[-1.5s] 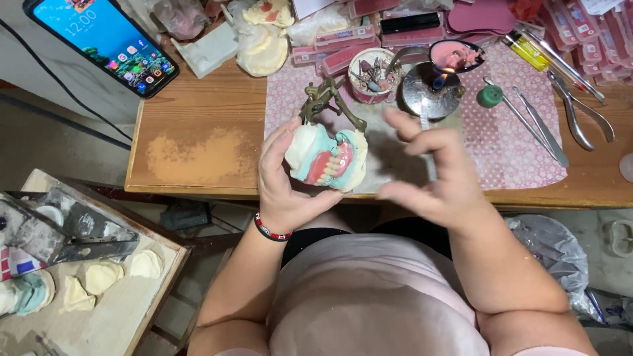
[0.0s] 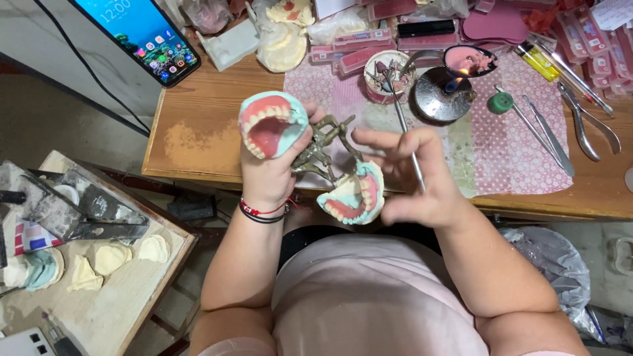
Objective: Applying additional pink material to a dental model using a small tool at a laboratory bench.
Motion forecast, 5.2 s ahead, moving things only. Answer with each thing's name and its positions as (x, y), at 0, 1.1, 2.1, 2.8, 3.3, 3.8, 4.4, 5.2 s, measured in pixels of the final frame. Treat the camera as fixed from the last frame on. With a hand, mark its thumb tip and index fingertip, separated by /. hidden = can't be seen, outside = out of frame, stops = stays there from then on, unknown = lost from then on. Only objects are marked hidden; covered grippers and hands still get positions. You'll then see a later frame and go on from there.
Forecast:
upper denture model on a T-shaped articulator arm: (272, 125) (341, 190) (197, 113) (193, 109) stops
lower denture model on a brass articulator frame: (354, 195) (399, 215) (451, 178) (526, 189) (531, 193) (531, 187) (523, 175) (407, 162)
slim metal wax spatula: (407, 136) (398, 128) (574, 88) hidden hidden outside outside (558, 99)
left hand: (317, 130)/(304, 111) (357, 168)/(370, 152) (233, 131)/(192, 99) (266, 142)/(265, 126) (353, 175)/(353, 160) (424, 54)/(436, 41) (444, 34)/(469, 20) (412, 194)/(408, 95)
right hand: (378, 209)/(406, 154) (401, 139)/(400, 143) (541, 125)/(535, 114) outside/(616, 174) outside/(615, 180) outside outside (542, 112)/(535, 94)

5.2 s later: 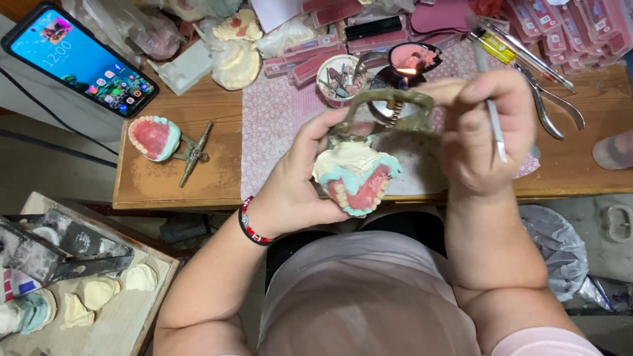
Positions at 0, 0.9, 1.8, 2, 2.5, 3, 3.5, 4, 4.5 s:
lower denture model on a brass articulator frame: (355, 177) (327, 129) (331, 135) (332, 136) (338, 142) (336, 143) (332, 142) (327, 141) (324, 142)
slim metal wax spatula: (490, 101) (493, 88) (477, 83) (479, 85) (429, 137) (422, 147) (416, 156) stops
left hand: (366, 208)/(345, 112) (346, 150)/(292, 82) (348, 154)/(301, 87) (343, 157)/(307, 88) (345, 166)/(314, 101) (341, 169)/(311, 100) (332, 168)/(303, 91) (337, 165)/(300, 87) (337, 164)/(296, 87)
right hand: (474, 116)/(470, 95) (499, 81)/(488, 82) (485, 81)/(477, 80) (488, 79)/(479, 79) (442, 138)/(434, 133) (430, 150)/(422, 145) (426, 159)/(413, 153) (428, 162)/(417, 157) (425, 166)/(414, 160)

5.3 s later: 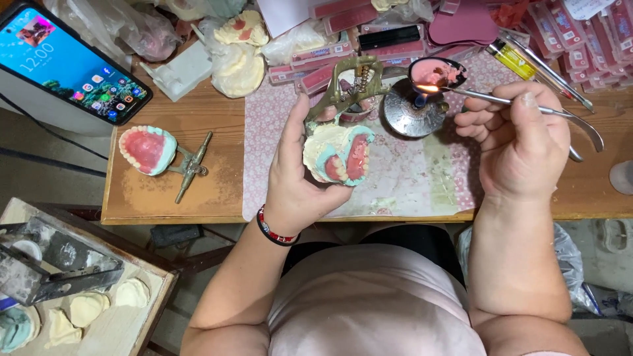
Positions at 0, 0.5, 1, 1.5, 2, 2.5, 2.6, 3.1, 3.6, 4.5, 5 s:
slim metal wax spatula: (497, 100) (483, 129) (441, 163) (438, 166) (439, 173) (441, 171) (440, 173) (441, 173) (505, 101) (454, 147) (441, 160)
left hand: (351, 174)/(301, 97) (349, 183)/(315, 106) (345, 188)/(317, 105) (343, 186)/(314, 103) (349, 187)/(309, 102) (348, 187)/(309, 101) (350, 187)/(309, 100) (349, 186)/(308, 100) (349, 184)/(309, 101) (348, 189)/(317, 106) (344, 188)/(319, 104)
right hand: (518, 95)/(501, 95) (498, 127)/(478, 124) (454, 171)/(438, 163) (452, 176)/(437, 167) (453, 185)/(439, 176) (456, 184)/(441, 174) (454, 184)/(438, 175) (458, 185)/(442, 176) (533, 98)/(511, 97) (478, 150)/(459, 142) (454, 169)/(439, 159)

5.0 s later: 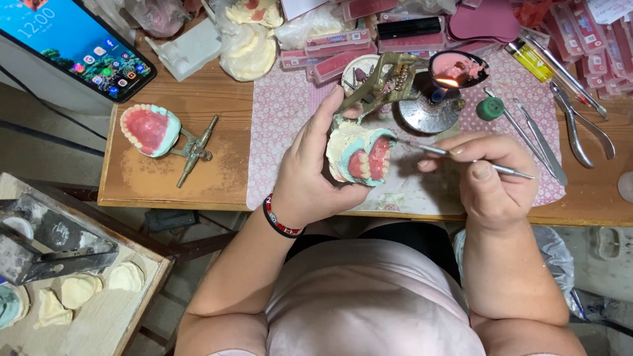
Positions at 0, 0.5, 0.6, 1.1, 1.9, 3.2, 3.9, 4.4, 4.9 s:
slim metal wax spatula: (462, 157) (455, 163) (452, 167) (450, 176) (531, 103) (448, 166) (445, 172) (450, 177) (456, 177)
right hand: (475, 168)/(458, 157) (468, 175)/(449, 163) (466, 180)/(446, 167) (465, 185)/(445, 173) (552, 99)/(529, 96) (463, 180)/(446, 169) (458, 184)/(440, 173) (468, 188)/(448, 177) (472, 189)/(452, 179)

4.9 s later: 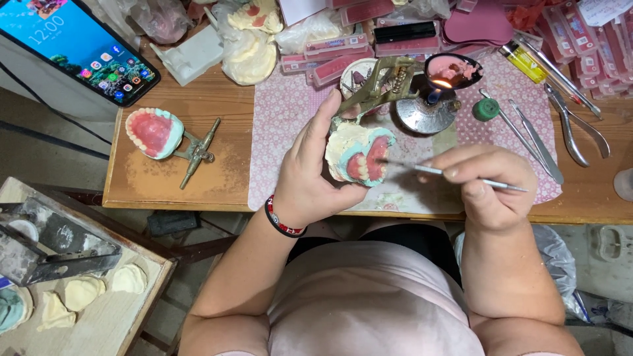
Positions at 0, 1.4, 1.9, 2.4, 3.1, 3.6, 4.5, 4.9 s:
lower denture model on a brass articulator frame: (359, 154) (351, 153) (349, 152) (349, 151) (342, 147) (347, 150) stops
slim metal wax spatula: (452, 175) (459, 172) (459, 173) (508, 147) (504, 116) (513, 163) (458, 177) (480, 178)
left hand: (357, 181)/(336, 97) (361, 178)/(326, 89) (363, 177)/(324, 88) (363, 176)/(322, 88) (358, 178)/(308, 90) (360, 177)/(316, 88) stops
right hand: (468, 187)/(449, 177) (473, 186)/(460, 178) (475, 188)/(461, 179) (527, 156)/(508, 148) (512, 110)/(499, 109) (513, 166)/(497, 159) (467, 192)/(450, 181) (485, 188)/(472, 176)

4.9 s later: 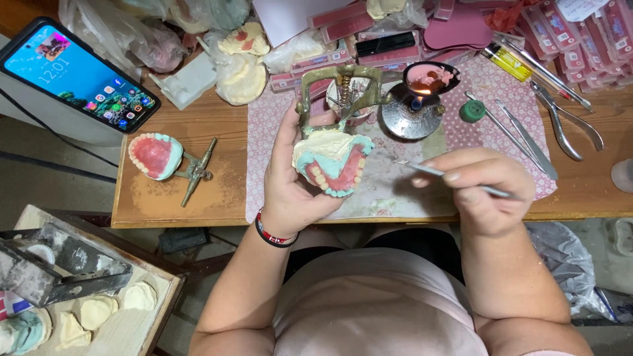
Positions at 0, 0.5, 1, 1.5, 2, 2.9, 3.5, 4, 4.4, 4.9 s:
slim metal wax spatula: (457, 180) (495, 105) (461, 172) (430, 186) (496, 108) (429, 184) (429, 188) (429, 184) (418, 188) (415, 186)
right hand: (463, 189)/(449, 179) (509, 98)/(493, 97) (465, 178)/(448, 167) (440, 197)/(424, 187) (509, 109)/(496, 103) (442, 194)/(426, 183) (437, 198)/(422, 190) (440, 196)/(427, 186) (429, 203)/(410, 188) (424, 204)/(406, 187)

